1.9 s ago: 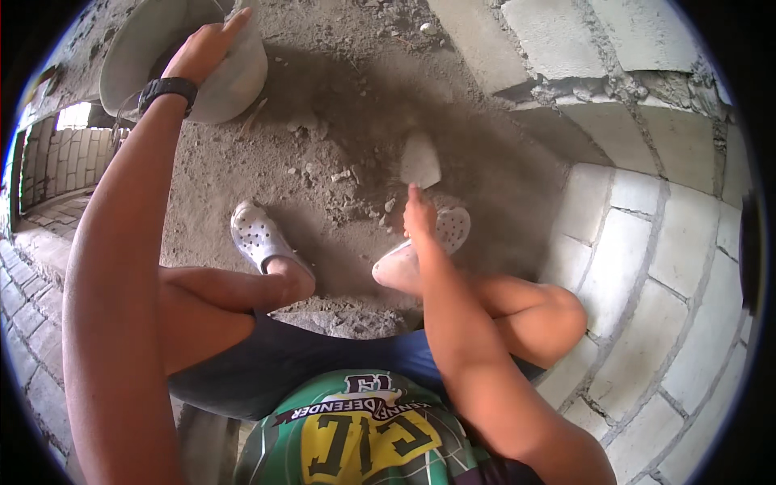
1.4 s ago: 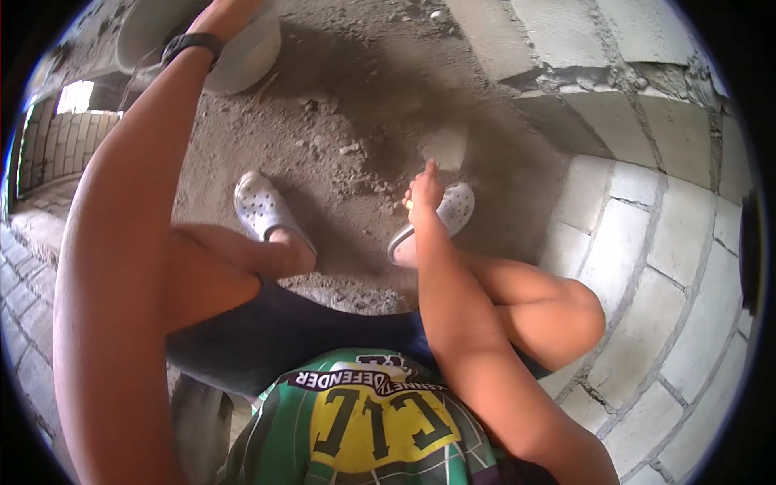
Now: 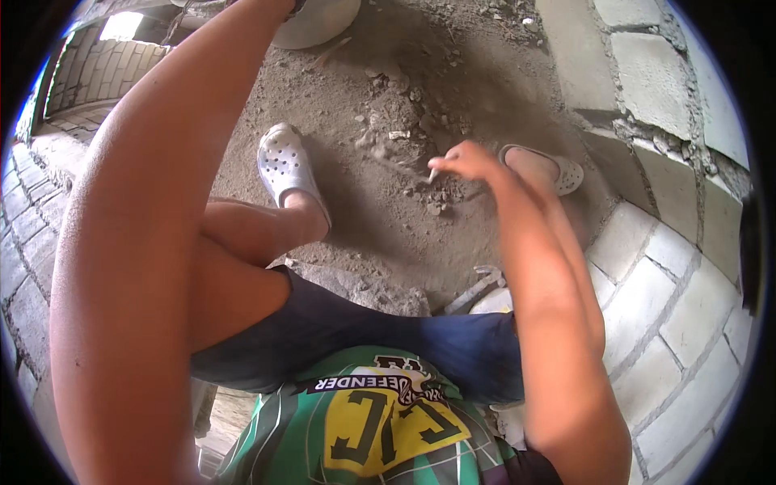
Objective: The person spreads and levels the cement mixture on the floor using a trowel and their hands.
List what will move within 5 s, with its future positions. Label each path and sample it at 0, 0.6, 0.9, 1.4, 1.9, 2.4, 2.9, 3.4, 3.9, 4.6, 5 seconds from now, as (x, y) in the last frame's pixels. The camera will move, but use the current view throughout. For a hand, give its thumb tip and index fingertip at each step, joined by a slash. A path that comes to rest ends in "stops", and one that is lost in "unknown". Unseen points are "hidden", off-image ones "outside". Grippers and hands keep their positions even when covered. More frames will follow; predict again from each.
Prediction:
metal trowel with yellow handle: (406, 171) (443, 236) (460, 147) (529, 120) (429, 141) (407, 124) (466, 84) outside (498, 128) (464, 4) (446, 85)
left hand: outside outside outside outside (400, 85)/(374, 63) (419, 88)/(392, 57) (483, 49)/(444, 8) unknown
right hand: (431, 168)/(449, 174) (467, 224)/(479, 214) (491, 143)/(504, 135) (528, 133)/(521, 156) (440, 150)/(439, 171) (405, 127)/(409, 145) (473, 108)/(467, 134) outside (487, 147)/(497, 155) (464, 24)/(480, 32) (443, 104)/(457, 117)

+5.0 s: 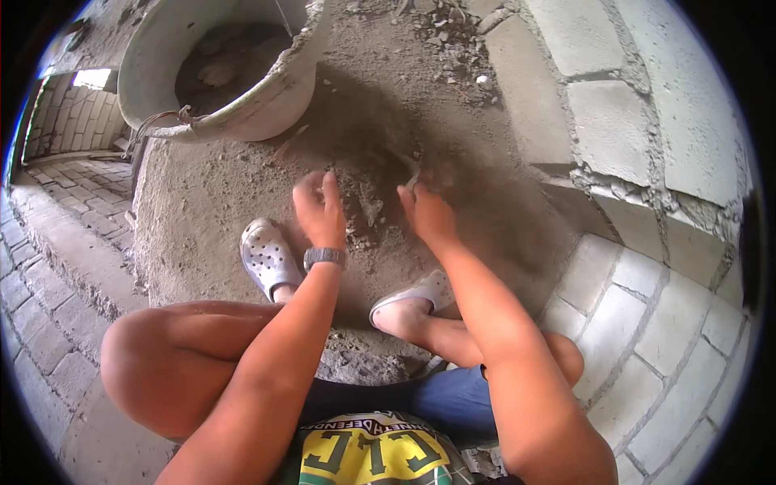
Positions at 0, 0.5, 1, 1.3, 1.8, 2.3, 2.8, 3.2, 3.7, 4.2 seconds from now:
metal trowel with yellow handle: (404, 166) (452, 114) (447, 103) (431, 38) (391, 73) (390, 62) (376, 161) (293, 139) (388, 168) (448, 189)
left hand: (329, 175)/(321, 174) (322, 50)/(291, 2) (317, 55)/(300, 16) (319, 68)/(304, 17) (326, 71)/(308, 17) (326, 72)/(305, 16) (330, 67)/(300, 16) (315, 68)/(291, 28) (324, 67)/(297, 24) (347, 44)/(310, 7)
right hand: (402, 188)/(416, 195) (444, 142)/(454, 144) (439, 130)/(436, 140) (423, 64)/(416, 81) (407, 77)/(411, 91) (388, 79)/(402, 80) (397, 186)/(410, 175) (303, 155)/(321, 137) (405, 184)/(416, 176) (439, 213)/(445, 222)

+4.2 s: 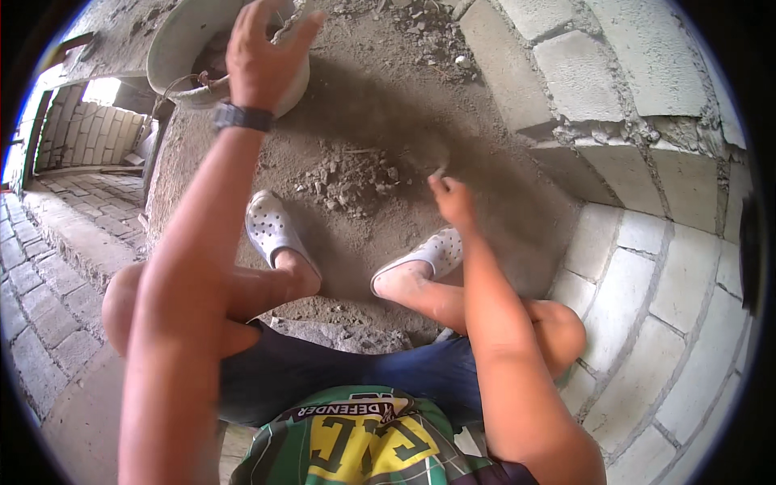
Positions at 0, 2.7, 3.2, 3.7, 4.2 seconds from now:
metal trowel with yellow handle: (430, 158) (361, 187) (353, 172) (362, 185) (348, 193)
left hand: (314, 24)/(287, 3) (306, 187)/(284, 176) (317, 193)/(289, 183) (319, 178)/(296, 166) (326, 175)/(314, 160)
right hand: (424, 179)/(433, 190) (347, 226)/(363, 221) (374, 201)/(381, 192) (373, 221)/(385, 220) (342, 211)/(345, 230)

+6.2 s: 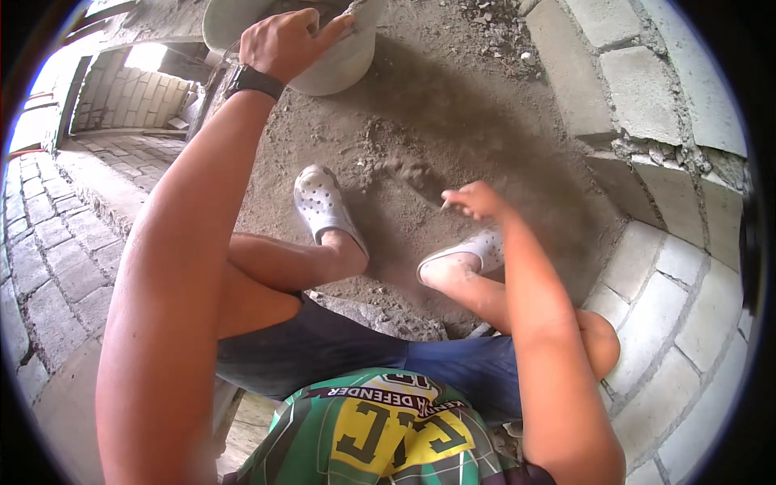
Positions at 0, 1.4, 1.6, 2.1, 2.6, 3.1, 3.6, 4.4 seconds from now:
metal trowel with yellow handle: (424, 192) (408, 163) (367, 143) (421, 149) (490, 139) (480, 142) (514, 188) (439, 186)
left hand: (355, 25)/(306, 38) (346, 24)/(297, 39) (349, 24)/(300, 38) (340, 23)/(294, 38) (344, 24)/(298, 38) (345, 23)/(301, 34) outside (424, 133)/(423, 114)
right hand: (446, 196)/(455, 210) (424, 182)/(423, 202) (387, 164)/(390, 185) (444, 161)/(440, 184) (492, 155)/(508, 150) (474, 166)/(489, 155) (482, 202)/(496, 198) (433, 199)/(433, 215)

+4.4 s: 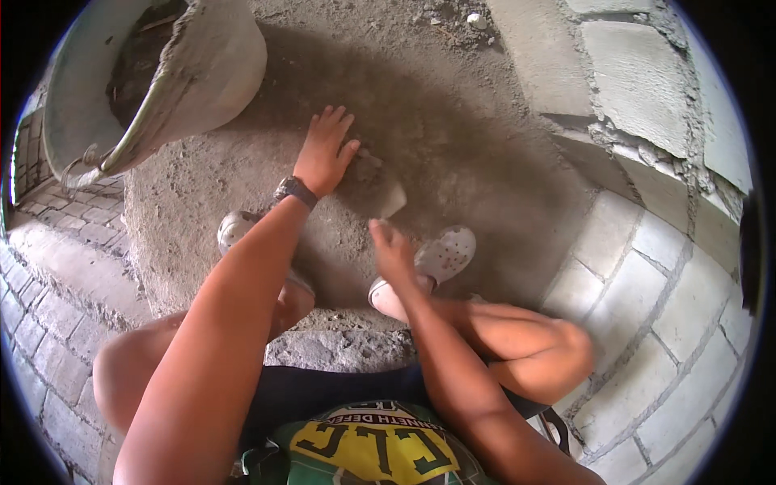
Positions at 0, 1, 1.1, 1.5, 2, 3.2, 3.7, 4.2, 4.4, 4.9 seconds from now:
metal trowel with yellow handle: (382, 196) outside outside (413, 151) (372, 180) (363, 211) (345, 198) outside (460, 125) (399, 200)
right hand: (376, 219)/(381, 228) (204, 53)/(281, 28) (346, 50)/(378, 35) (402, 171)/(419, 167) (384, 215)/(399, 207) (354, 235)/(353, 249) (345, 210)/(342, 244) (335, 34)/(358, 58) (438, 175)/(432, 179) (387, 227)/(390, 242)

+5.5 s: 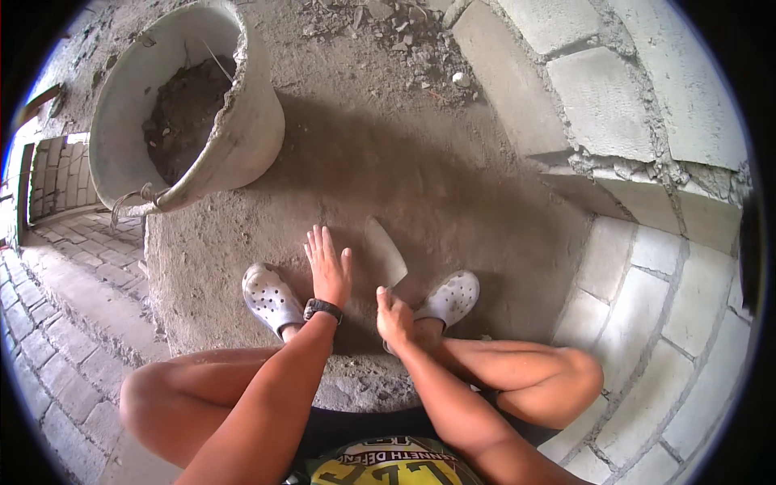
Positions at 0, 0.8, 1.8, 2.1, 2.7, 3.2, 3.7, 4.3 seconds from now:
metal trowel with yellow handle: (384, 257) (301, 157) (600, 322) (498, 296) (573, 265) (498, 207) (513, 228) (461, 167)
left hand: (346, 253)/(323, 229) (274, 135)/(234, 64) (66, 117)/(69, 81) (155, 145)/(138, 88) (214, 135)/(192, 145) (226, 132)/(202, 143) (225, 130)/(203, 146) (239, 159)/(208, 172)
right hand: (381, 287)/(383, 304) (308, 212)/(299, 244) (569, 358)/(555, 350) (477, 320)/(471, 319) (553, 266)/(542, 272) (494, 233)/(500, 233) (505, 257)/(515, 262) (488, 193)/(492, 186)

